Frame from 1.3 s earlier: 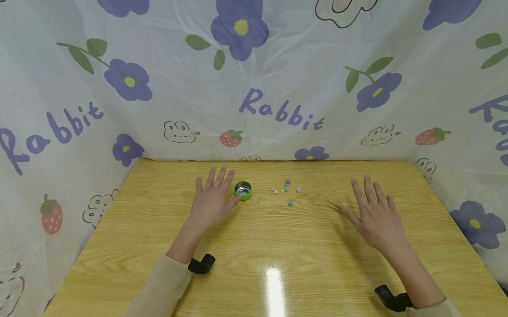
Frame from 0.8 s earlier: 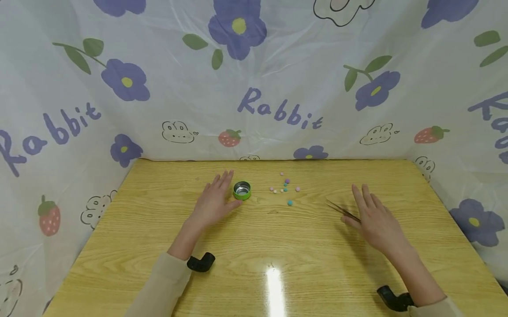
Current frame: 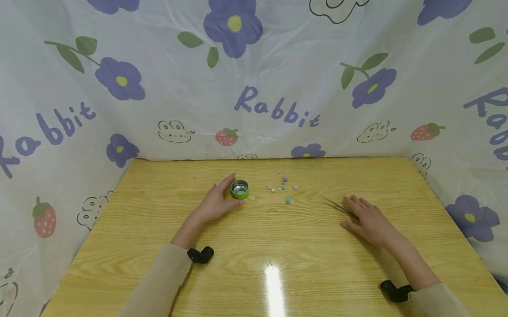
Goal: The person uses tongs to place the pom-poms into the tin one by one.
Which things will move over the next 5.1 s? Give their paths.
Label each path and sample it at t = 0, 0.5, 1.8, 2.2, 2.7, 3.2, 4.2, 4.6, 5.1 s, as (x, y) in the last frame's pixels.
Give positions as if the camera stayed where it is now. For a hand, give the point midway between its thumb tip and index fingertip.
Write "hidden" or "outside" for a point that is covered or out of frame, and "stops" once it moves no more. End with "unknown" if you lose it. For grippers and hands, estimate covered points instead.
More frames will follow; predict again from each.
metal tweezers: (341, 208) (341, 208) (340, 207) (340, 208) (337, 204) (336, 200) (320, 197) (315, 194) (313, 192)
right hand: (333, 209) (334, 207) (336, 209) (334, 209) (330, 204) (330, 202) (317, 198) (312, 195) (310, 194)

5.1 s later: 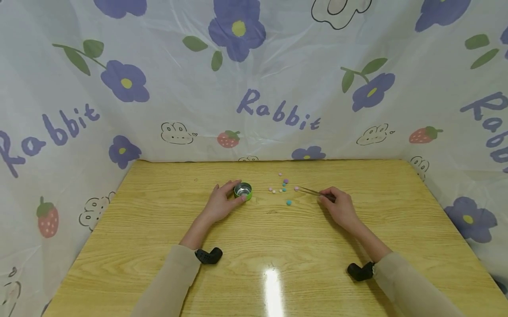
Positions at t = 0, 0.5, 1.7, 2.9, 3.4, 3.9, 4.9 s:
metal tweezers: (314, 193) (315, 193) (309, 192) (282, 191) (270, 192) (266, 193) (264, 191)
light pink pom-pom: (297, 188) (297, 189) (291, 185) (263, 186) (251, 188) (246, 190) (247, 190)
right hand: (311, 195) (311, 195) (306, 196) (278, 195) (267, 196) (262, 196) (260, 194)

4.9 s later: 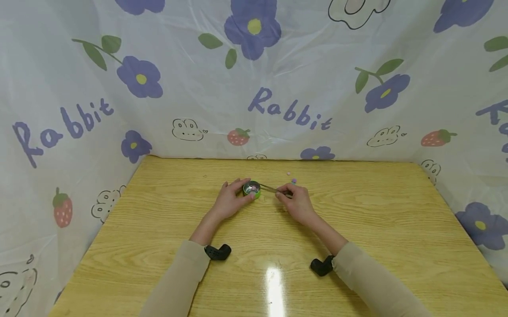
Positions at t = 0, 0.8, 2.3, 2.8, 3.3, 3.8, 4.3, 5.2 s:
metal tweezers: (273, 190) (287, 184) (312, 182) (311, 184) (310, 184) (310, 185) (311, 185) (307, 182)
right hand: (269, 193) (283, 188) (306, 186) (306, 186) (305, 187) (304, 187) (304, 187) (301, 184)

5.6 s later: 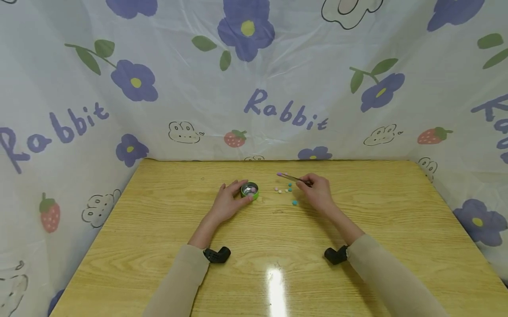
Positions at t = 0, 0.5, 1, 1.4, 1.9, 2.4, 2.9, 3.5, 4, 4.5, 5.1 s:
metal tweezers: (296, 179) (283, 181) (276, 187) (272, 190) (272, 191) (273, 190) (284, 187) (296, 181) (302, 183) (306, 186) (306, 187)
purple pom-pom: (280, 174) (266, 177) (259, 183) (254, 187) stops
right hand: (290, 182) (278, 185) (271, 190) (267, 192) (267, 193) (268, 193) (277, 189) (290, 184) (295, 185) (299, 188) (300, 189)

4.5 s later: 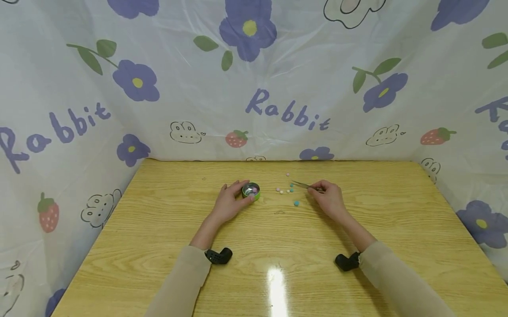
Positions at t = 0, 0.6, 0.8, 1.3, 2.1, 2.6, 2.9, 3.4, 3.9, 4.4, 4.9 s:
metal tweezers: (308, 187) (308, 188) (308, 187) (308, 188) (305, 187) (295, 184) (289, 185) (281, 188) (276, 190) stops
small teal pom-pom: (291, 186) (291, 186) (291, 186) (292, 185) (289, 184) (278, 180) (272, 181) (263, 185) (258, 188) (256, 190) hidden
right hand: (301, 188) (302, 190) (302, 190) (303, 190) (300, 190) (290, 188) (284, 189) (275, 192) (270, 194) stops

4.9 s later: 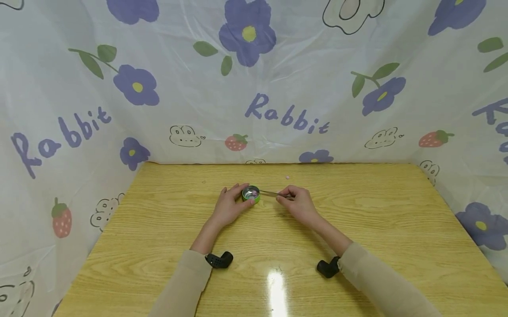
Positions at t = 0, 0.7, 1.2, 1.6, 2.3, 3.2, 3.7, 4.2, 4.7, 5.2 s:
metal tweezers: (275, 195) (285, 188) (292, 183) (299, 181) (303, 180) (302, 180) (302, 181) (299, 181) (292, 181) (281, 182)
small pale pink pom-pom: (287, 177) (287, 177) (287, 177) (287, 177) (287, 177) (287, 177) (287, 177) (284, 177) (276, 177) (264, 179)
right hand: (270, 197) (279, 190) (286, 185) (291, 184) (296, 182) (297, 183) (297, 184) (294, 183) (286, 184) (276, 187)

